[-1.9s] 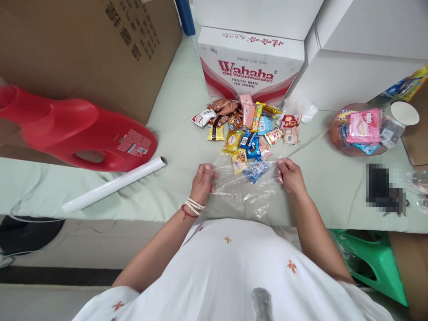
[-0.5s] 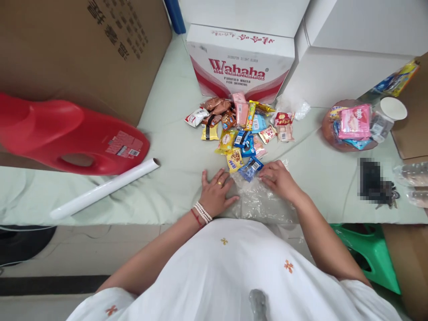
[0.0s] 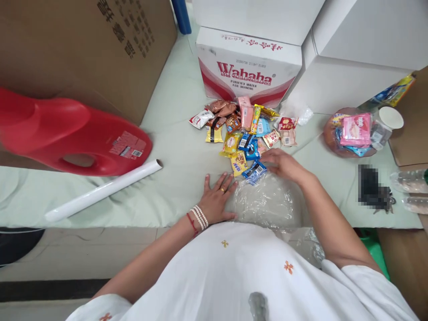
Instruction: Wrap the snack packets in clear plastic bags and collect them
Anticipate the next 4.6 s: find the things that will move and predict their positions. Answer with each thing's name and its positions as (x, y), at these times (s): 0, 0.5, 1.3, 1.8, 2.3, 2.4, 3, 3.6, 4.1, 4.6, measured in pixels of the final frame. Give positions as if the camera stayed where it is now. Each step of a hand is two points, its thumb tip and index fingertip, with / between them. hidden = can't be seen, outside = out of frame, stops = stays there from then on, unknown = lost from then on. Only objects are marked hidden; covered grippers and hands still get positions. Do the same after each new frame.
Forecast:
clear plastic bag: (266, 200) (263, 200) (260, 199) (260, 199) (260, 199) (260, 199) (256, 189) (253, 185) (253, 190) (262, 193)
blue rectangular snack packet: (255, 172) (263, 171) (269, 172) (274, 173) (255, 193) (255, 193) (255, 193) (255, 193) (251, 189) (260, 192)
blue rectangular snack packet: (245, 141) (245, 141) (243, 143) (266, 174) (254, 188) (254, 188) (254, 188) (254, 188) hidden hidden
left hand: (237, 215)/(238, 183) (235, 214)/(250, 210) (235, 220)/(241, 187) (235, 205)/(239, 182) (215, 211)/(236, 202) (215, 218)/(235, 210) (228, 183)/(223, 190) (232, 180)/(228, 171) (241, 188)/(246, 186) (256, 191)/(255, 177)
right hand: (269, 168)/(259, 163) (270, 177)/(261, 164) (252, 144)/(240, 141) (279, 180)/(273, 170) (286, 219)/(267, 204) (284, 229)/(268, 219) (279, 186)/(279, 189) (258, 175)/(252, 175) (255, 201)/(242, 199) (272, 194)/(271, 193)

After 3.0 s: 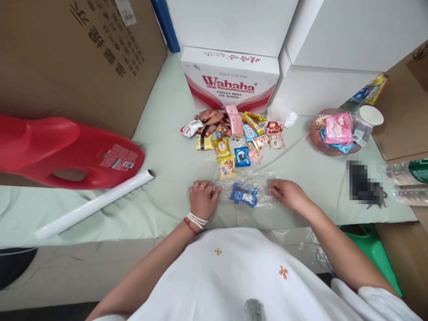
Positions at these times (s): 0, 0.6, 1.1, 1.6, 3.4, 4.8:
blue rectangular snack packet: (244, 194) (244, 194) (240, 192) (250, 195) hidden (335, 108)
left hand: (220, 188)/(215, 195) (224, 185)/(220, 176) (231, 192)/(236, 190) (247, 194)/(246, 181) (205, 208)/(201, 201) (200, 213)/(202, 208)
right hand: (270, 187)/(270, 191) (248, 178)/(242, 178) (247, 205)/(234, 203) (264, 196)/(263, 195) unknown

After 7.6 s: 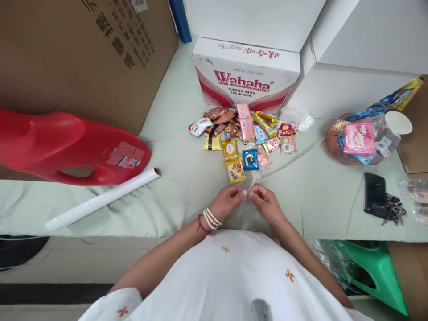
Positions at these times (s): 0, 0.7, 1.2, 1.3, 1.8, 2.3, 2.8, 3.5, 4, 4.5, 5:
clear plastic bag: (249, 187) (257, 194) (241, 192) (246, 191) (251, 198) (247, 202) (251, 198) (258, 203) (263, 203) (267, 204) (258, 208)
left hand: (249, 192)/(244, 199) (258, 203)/(252, 195) (244, 205)/(241, 203) (253, 208)/(248, 195) (240, 188)/(240, 187) (250, 200)/(240, 209) (244, 199)/(239, 189) (232, 190)/(222, 191) (227, 190)/(229, 185) (241, 216)/(246, 197) (240, 218)/(246, 199)
right hand: (249, 193)/(251, 196) (265, 204)/(267, 205) (261, 209)/(262, 210) (258, 211)/(260, 212) (273, 215)/(272, 214) (254, 203)/(257, 189) (256, 193)/(256, 194) (284, 188)/(285, 191) (289, 185)/(289, 188) (288, 167)/(287, 166) (251, 170)/(256, 158)

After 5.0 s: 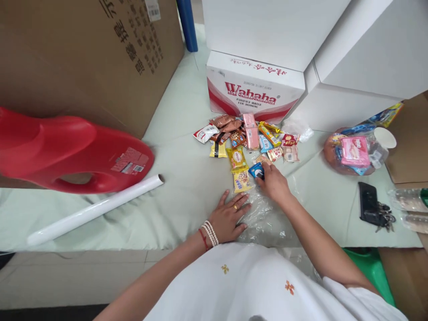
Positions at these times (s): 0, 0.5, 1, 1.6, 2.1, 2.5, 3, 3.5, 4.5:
clear plastic bag: (266, 214) (266, 214) (266, 214) (266, 214) (266, 214) (266, 214) (265, 206) (265, 203) (271, 203)
blue square cookie packet: (256, 170) (271, 156) (210, 139) (283, 204) (265, 206) (266, 206) (266, 206) (266, 206) (268, 203)
yellow snack packet with black stripe: (219, 150) (219, 150) (242, 172) (274, 203) (258, 202) (283, 207) (283, 207) (283, 207) hidden
left hand: (247, 227)/(252, 207) (247, 228)/(252, 207) (245, 227)/(252, 207) (241, 219)/(251, 195) (241, 221)/(246, 192) (219, 227)/(239, 210) (237, 200)/(235, 205) (235, 196)/(232, 180) (260, 204)/(266, 200)
right hand: (256, 178)/(261, 166) (264, 162)/(269, 161) (209, 151)/(215, 143) (282, 210)/(281, 197) (270, 215)/(262, 198) (285, 248)/(279, 234) (296, 209)/(296, 218) (264, 185)/(262, 169) (267, 221)/(254, 218)

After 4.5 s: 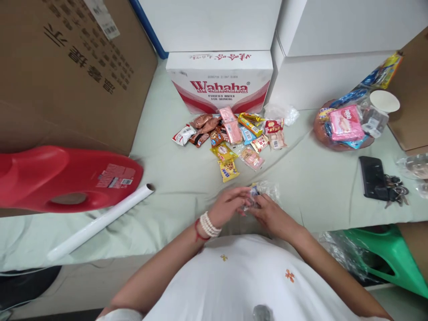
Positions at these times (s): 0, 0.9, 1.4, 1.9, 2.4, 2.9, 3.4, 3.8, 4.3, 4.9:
clear plastic bag: (257, 195) (249, 194) (252, 186) (338, 172) (360, 112) (366, 112) stops
blue rectangular snack packet: (349, 98) (349, 98) (349, 98) (349, 98) (349, 98) (349, 98) (334, 102) (335, 102) (343, 101) (343, 101)
yellow snack packet with black stripe: hidden hidden (254, 186) (339, 172) (360, 112) (366, 112) stops
left hand: (243, 198)/(251, 193) (247, 198)/(250, 188) (253, 201)/(257, 180) (202, 214)/(203, 209) (197, 223)/(198, 218) (197, 222)/(199, 218) (196, 222)/(198, 218) (197, 222)/(199, 218) (197, 222)/(199, 219) (193, 224)/(197, 222)
right hand: (256, 214)/(241, 212) (253, 190)/(250, 191) (252, 190)/(250, 181) (344, 181)/(349, 174) (374, 114)/(375, 106) (368, 93)/(368, 78) (340, 107)/(342, 100) (337, 95)/(342, 99) (281, 158)/(277, 161) (286, 110)/(285, 113)

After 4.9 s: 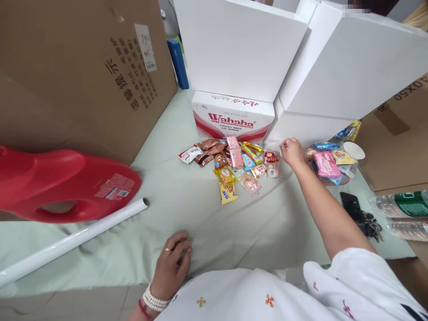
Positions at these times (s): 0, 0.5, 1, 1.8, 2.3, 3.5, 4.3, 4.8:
clear plastic bag: (278, 144) (275, 146) (287, 177) (253, 217) (249, 215) (243, 215) (257, 220) (247, 219)
left hand: (186, 247)/(191, 245) (196, 241)/(201, 242) (205, 233)/(208, 235) (250, 231)/(246, 227) (249, 224)/(250, 228) (233, 205)/(226, 207) (251, 226)/(249, 225) (237, 213)/(233, 218)
right hand: (283, 146)/(282, 148) (276, 146)/(277, 143) (285, 179)/(286, 180) (248, 226)/(249, 231) (252, 223)/(251, 225) (261, 217)/(263, 219) (263, 213)/(264, 215) (257, 218)/(258, 220)

